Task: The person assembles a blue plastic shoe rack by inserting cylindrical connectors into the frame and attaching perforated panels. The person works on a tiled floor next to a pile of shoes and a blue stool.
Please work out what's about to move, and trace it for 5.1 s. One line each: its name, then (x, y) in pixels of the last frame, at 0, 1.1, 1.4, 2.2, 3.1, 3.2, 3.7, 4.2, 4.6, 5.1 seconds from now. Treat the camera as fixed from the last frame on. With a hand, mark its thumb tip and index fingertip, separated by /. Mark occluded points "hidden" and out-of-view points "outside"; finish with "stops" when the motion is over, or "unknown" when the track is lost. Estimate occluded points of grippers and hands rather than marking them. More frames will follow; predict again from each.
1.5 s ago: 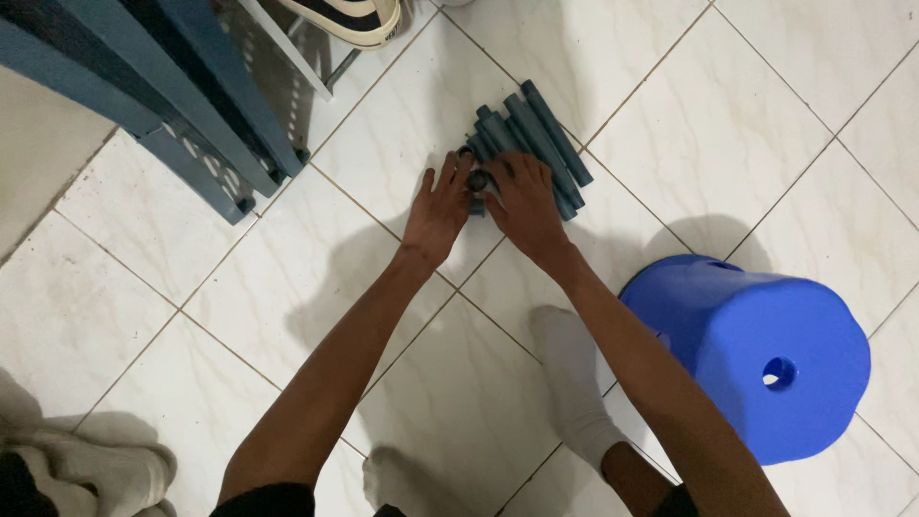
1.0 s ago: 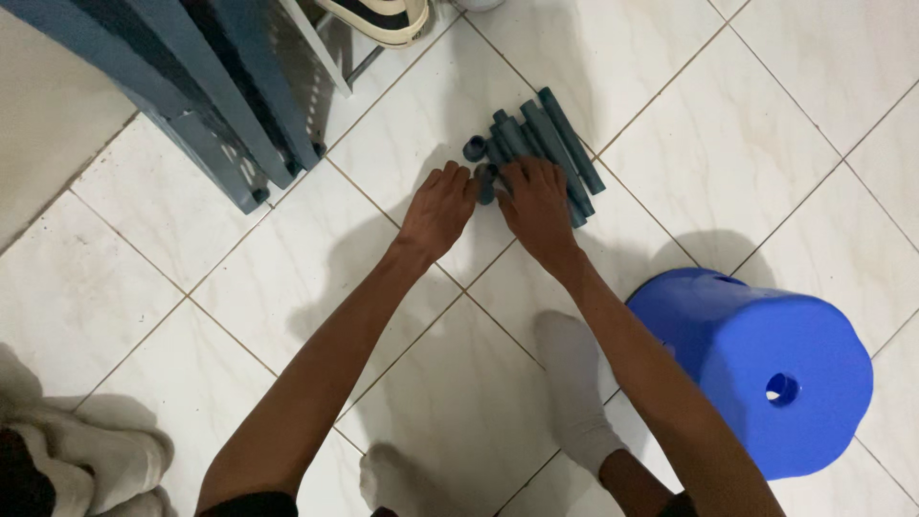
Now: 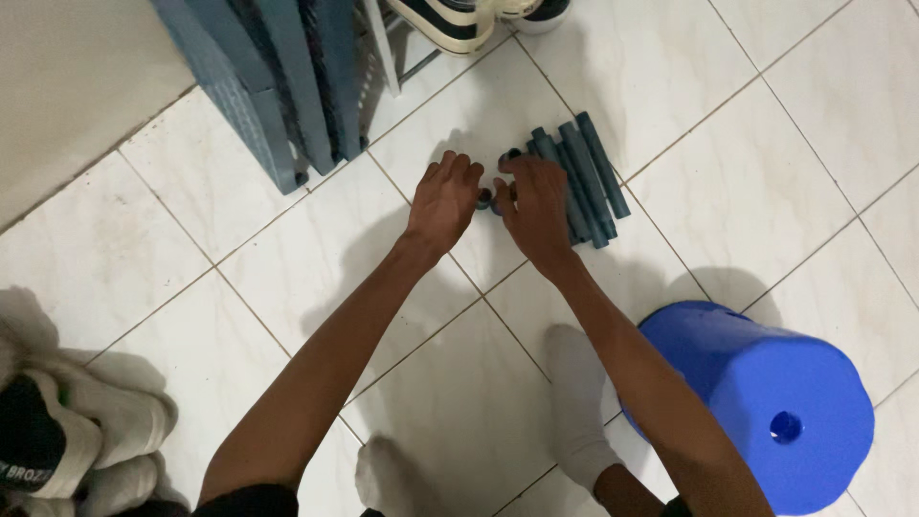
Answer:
blue perforated shelf panel: (230, 79) outside outside outside outside outside outside (12, 281) (130, 270) (202, 269)
short blue tube connector: (484, 198) (511, 205) stops
left hand: (468, 191)/(473, 179) (309, 68)/outside (306, 53)/outside (288, 38)/outside (144, 141)/(64, 109) (109, 165)/(26, 139) (27, 310)/outside outside (128, 357)/(134, 355) (214, 327)/(222, 329)
right hand: (498, 183)/(501, 169) (333, 57)/(357, 10) (318, 58)/(341, 16) (288, 48)/(291, 12) (209, 105)/(188, 75) (184, 142)/(161, 110) (150, 345)/(115, 296) (183, 411)/(162, 392) (231, 409)/(237, 383) (305, 320)/(302, 310)

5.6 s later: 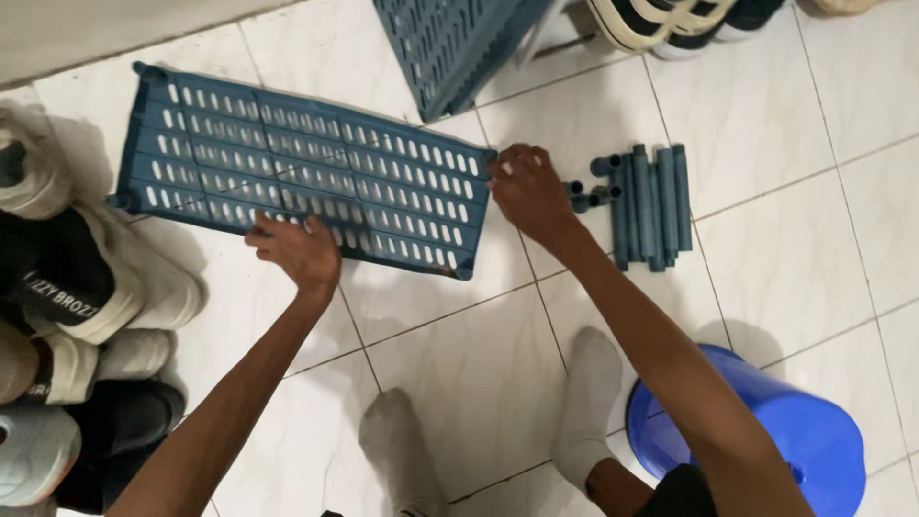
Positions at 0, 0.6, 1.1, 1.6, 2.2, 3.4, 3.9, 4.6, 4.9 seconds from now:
blue perforated shelf panel: (304, 169) (315, 156) (320, 164) (323, 172) (321, 169) (318, 169) (315, 168) (321, 174) (321, 174)
short blue tube connector: (572, 188) (564, 179) (511, 159) (503, 173) (513, 154) (503, 173) (499, 171) stops
left hand: (314, 224)/(259, 215) (490, 201)/(475, 153) (493, 219)/(483, 169) (494, 229)/(487, 166) (496, 235)/(487, 170) stops
right hand: (495, 185)/(495, 170) (581, 176)/(585, 169) (519, 167)/(531, 151) (511, 181)/(513, 163) (504, 165)/(516, 152) (507, 179)/(511, 162) (506, 179)/(510, 161) (501, 166)/(502, 164) (496, 169)/(501, 166)

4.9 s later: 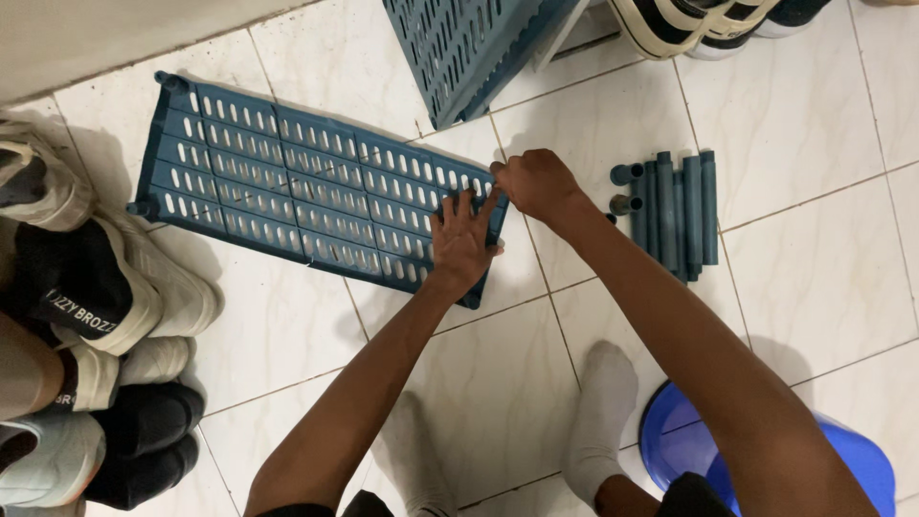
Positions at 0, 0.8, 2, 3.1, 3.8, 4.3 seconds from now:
right hand: (505, 182)/(510, 178) (517, 189)/(508, 178) (517, 192)/(506, 182) (516, 203)/(505, 184) (516, 199)/(517, 174) (505, 201)/(516, 179)

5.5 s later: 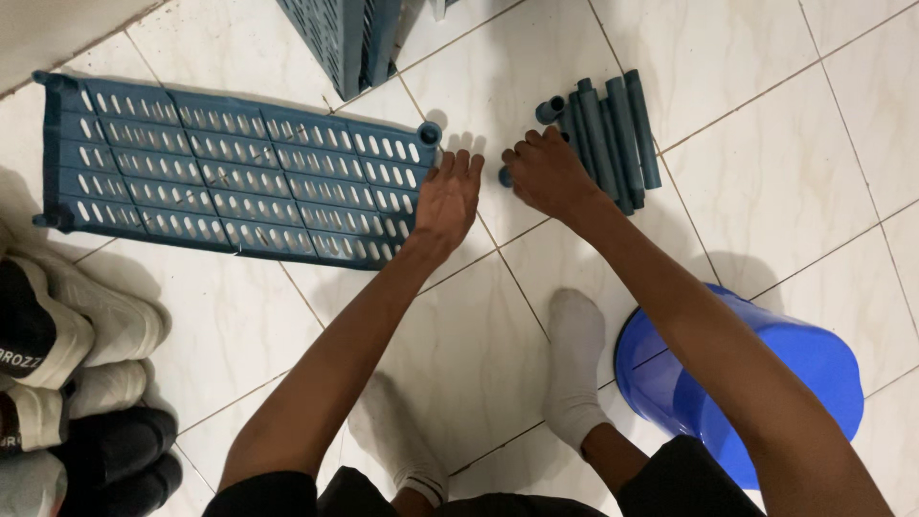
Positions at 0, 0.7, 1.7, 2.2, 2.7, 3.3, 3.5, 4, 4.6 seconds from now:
blue perforated shelf panel: (237, 172) (240, 169) (222, 165) (218, 181) (238, 182) (294, 168) (304, 168) (314, 183) (302, 188)
short blue tube connector: (507, 175) (425, 163) (385, 205) (393, 196) (434, 229) (433, 271) (435, 269) (424, 275) (425, 278)
left hand: (461, 192)/(471, 170) (426, 266)/(410, 224) (394, 244)/(403, 221) (407, 194)/(404, 185) (404, 221)/(398, 207) (418, 267)/(421, 244) (428, 265)/(425, 250) (438, 277)/(433, 241) (433, 286)/(434, 243)
right hand: (521, 179)/(520, 167) (448, 171)/(434, 135) (396, 212)/(394, 176) (415, 195)/(415, 157) (442, 221)/(434, 192) (456, 257)/(441, 241) (456, 254)/(441, 242) (455, 253)/(437, 245) (457, 255)/(442, 251)

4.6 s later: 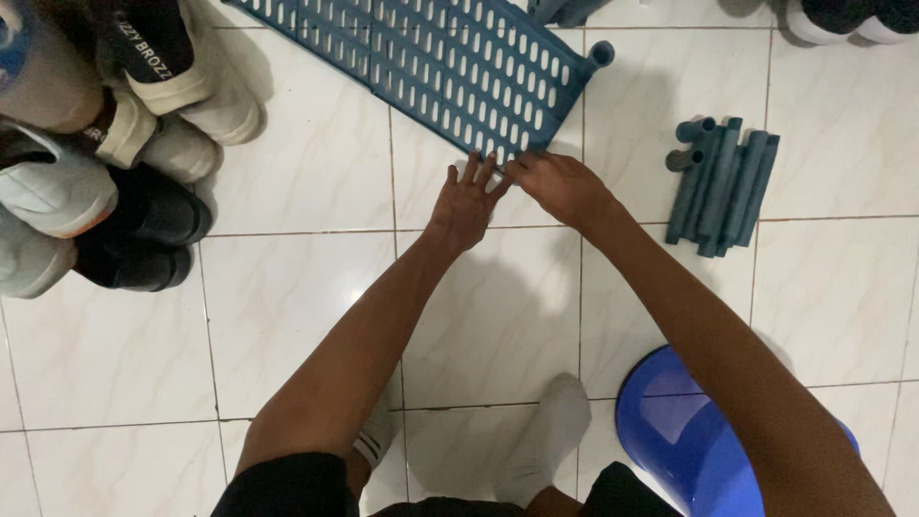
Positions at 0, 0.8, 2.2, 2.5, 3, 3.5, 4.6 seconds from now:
blue perforated shelf panel: (424, 50) (428, 51) (421, 44) (400, 32) (396, 9) outside (413, 10)
short blue tube connector: (694, 129) (694, 129) (694, 129) (694, 129) (694, 129) (694, 129) (619, 74)
left hand: (484, 210)/(507, 171) (487, 212)/(509, 170) (486, 195)/(499, 174) (479, 169)/(486, 161) (509, 107)/(512, 96) (519, 103)/(529, 84) (550, 107)/(559, 85)
right hand: (532, 182)/(520, 172) (520, 176)/(526, 175) (518, 183)/(523, 171) (503, 189)/(530, 169) (573, 138)/(596, 127) (603, 131)/(616, 121) (613, 92)/(612, 77)

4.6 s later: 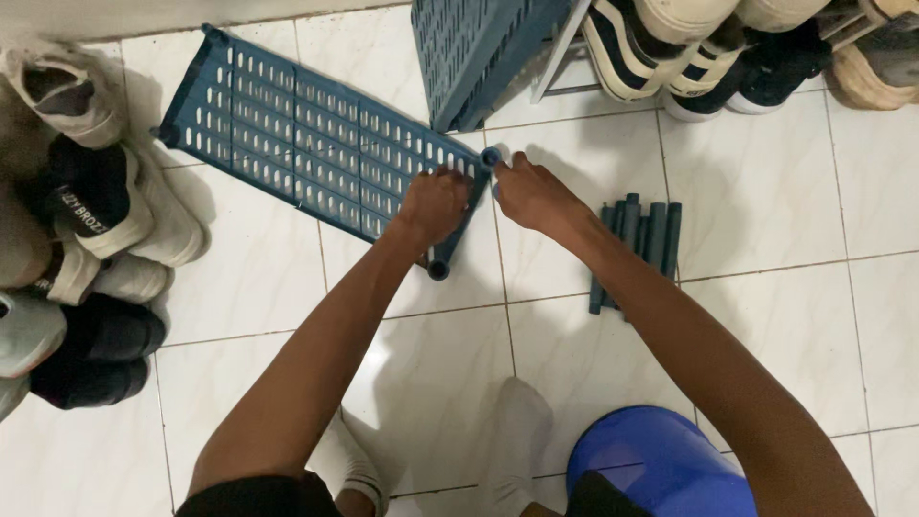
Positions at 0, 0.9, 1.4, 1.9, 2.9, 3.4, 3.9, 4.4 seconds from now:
blue perforated shelf panel: (323, 146) (294, 144) (328, 134) (342, 153) (401, 192) (407, 210) stops
short blue tube connector: (498, 184) (307, 157) (283, 118) (278, 145) (323, 152) (280, 133) (238, 114) (249, 119)
left hand: (459, 206)/(464, 187) (295, 135)/(292, 124) (269, 173)/(278, 154) (301, 194)/(301, 198) (290, 178)/(282, 149) (282, 179)/(264, 136) (284, 180)/(265, 137) (284, 173)/(270, 138)
right hand: (507, 191)/(506, 177) (312, 175)/(316, 146) (286, 134)/(279, 81) (280, 148)/(278, 122) (320, 162)/(334, 139) (276, 147)/(291, 122) (256, 121)/(241, 102) (264, 108)/(248, 103)

